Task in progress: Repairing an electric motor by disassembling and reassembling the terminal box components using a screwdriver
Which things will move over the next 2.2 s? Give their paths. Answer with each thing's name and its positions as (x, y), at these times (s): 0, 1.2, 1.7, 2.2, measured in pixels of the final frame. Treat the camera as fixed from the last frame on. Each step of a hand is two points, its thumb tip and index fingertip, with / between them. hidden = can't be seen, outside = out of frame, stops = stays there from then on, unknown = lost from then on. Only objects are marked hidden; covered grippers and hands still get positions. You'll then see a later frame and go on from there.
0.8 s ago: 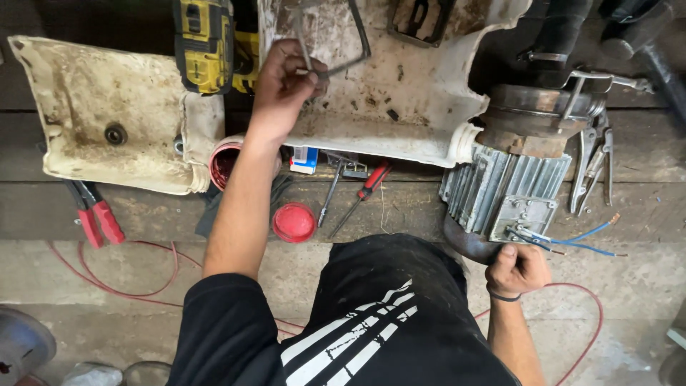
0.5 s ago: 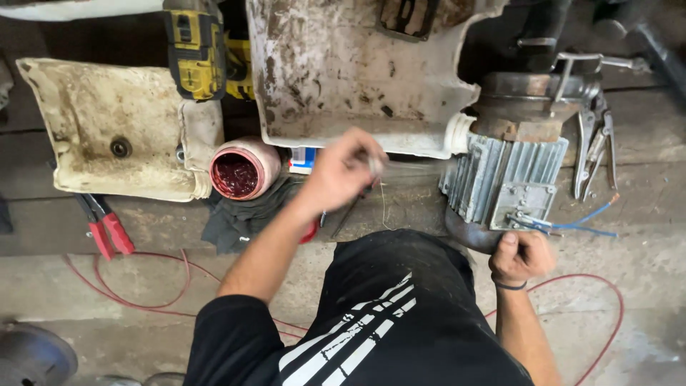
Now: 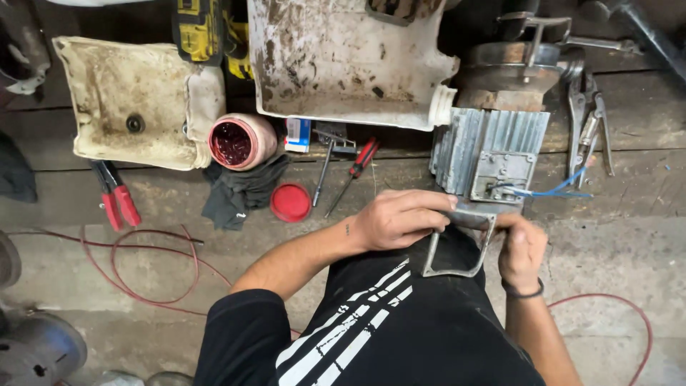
square metal terminal box frame: (459, 242) (640, 204) (619, 190) (534, 106)
blue motor wires: (547, 192) (559, 187) (516, 209) (553, 216)
left hand: (441, 228)/(448, 229) (567, 222)/(577, 155) (518, 260)/(488, 261) (468, 259)/(450, 262)
right hand: (515, 226)/(487, 224) outside (678, 186)/(674, 161) (588, 105)/(593, 73)

